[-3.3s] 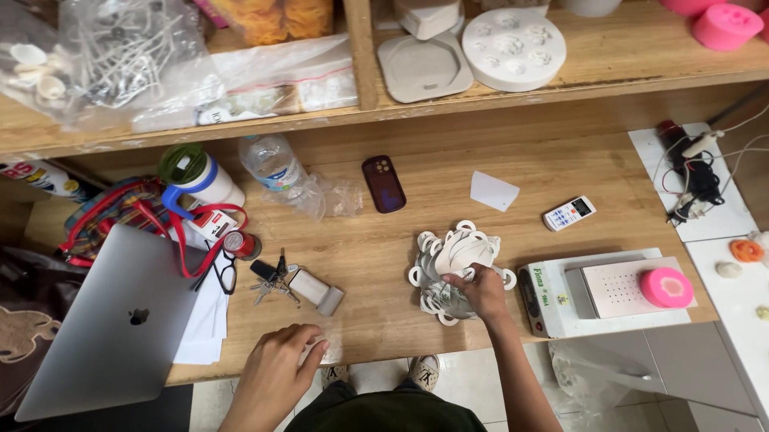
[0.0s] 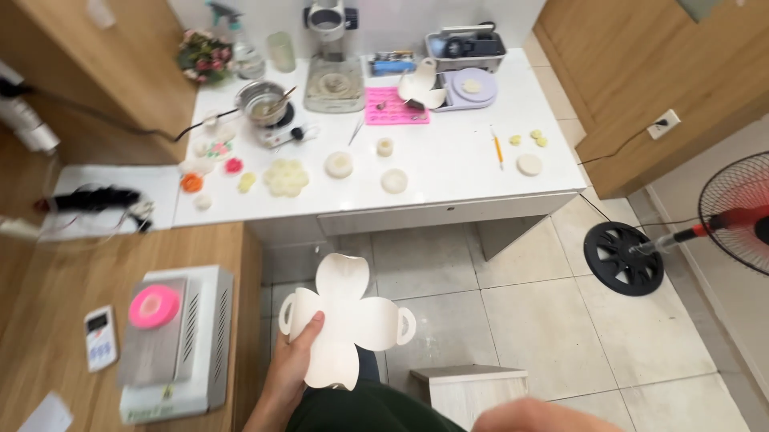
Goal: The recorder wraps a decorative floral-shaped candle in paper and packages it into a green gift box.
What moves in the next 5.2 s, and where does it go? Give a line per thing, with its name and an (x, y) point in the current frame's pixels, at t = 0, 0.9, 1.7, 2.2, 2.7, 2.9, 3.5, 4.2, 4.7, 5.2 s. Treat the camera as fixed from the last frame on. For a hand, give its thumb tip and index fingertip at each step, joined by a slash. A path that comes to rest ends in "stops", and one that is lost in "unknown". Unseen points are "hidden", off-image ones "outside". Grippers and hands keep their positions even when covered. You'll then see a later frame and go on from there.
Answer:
white petal-shaped paper box with handles: (342, 320) (393, 155) (315, 239) (319, 254) (322, 270) (324, 277) (355, 196) (366, 186) (297, 332) outside
left hand: (317, 314)/(314, 308) (372, 148)/(370, 155) (301, 255)/(293, 257) unknown

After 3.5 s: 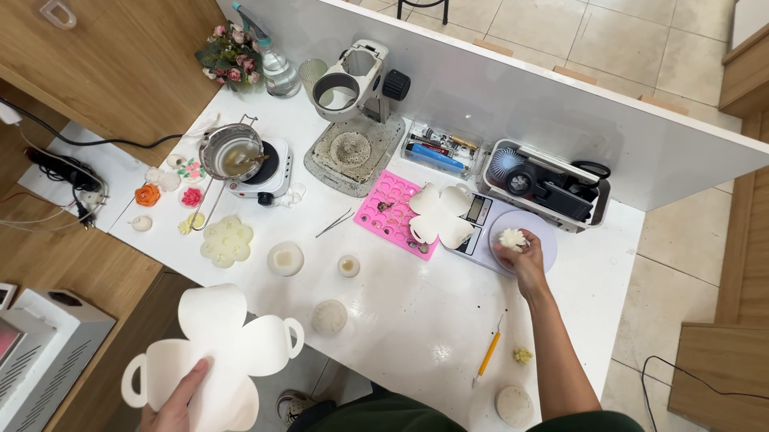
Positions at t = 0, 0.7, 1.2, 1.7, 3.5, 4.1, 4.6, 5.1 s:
white petal-shaped paper box with handles: (214, 360) (180, 392) outside outside hidden outside stops
round translucent white mold: (329, 317) (329, 317) (329, 317) (329, 317) (329, 317) (330, 292) (158, 303) (42, 329)
left hand: (203, 363)/(196, 349) (181, 393)/(182, 393) outside outside (57, 429)/(38, 424) (107, 350)/(89, 345) (13, 341)/outside (7, 340)/outside
right hand: (499, 248)/(522, 232) (512, 250)/(535, 238) (338, 275)/(344, 284) (323, 313)/(331, 309) (446, 335)/(460, 328) (334, 311)/(347, 272) (181, 324)/(180, 275) (63, 350)/(71, 293)

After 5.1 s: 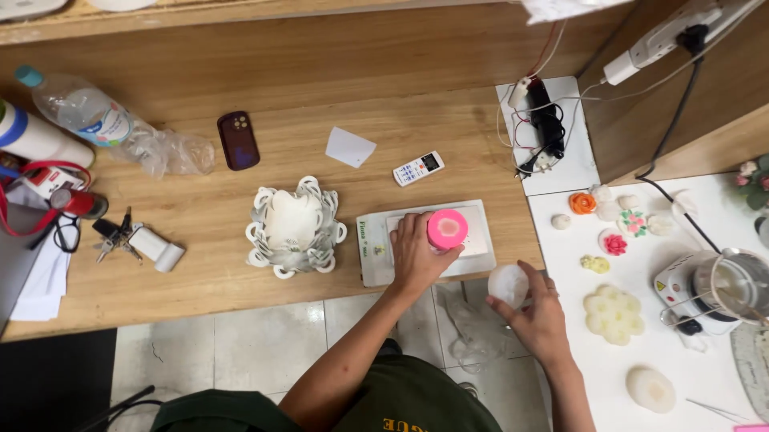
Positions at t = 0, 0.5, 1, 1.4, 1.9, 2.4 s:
round translucent white mold: (508, 284) (447, 238) (448, 232) stops
round pink silicone mold: (447, 228) (355, 181) (368, 178) (369, 188) stops
wooden-handled stirring spoon: outside outside outside outside (768, 301) outside
left hand: (460, 249)/(436, 215) (367, 194)/(349, 173) (373, 191)/(363, 168) (378, 222)/(373, 209) (666, 305)/(652, 277) (674, 288)/(655, 310)
right hand: (490, 302)/(522, 264) (440, 265)/(468, 215) (493, 380)/(499, 386) (561, 334)/(557, 342) (759, 310)/(739, 320) outside

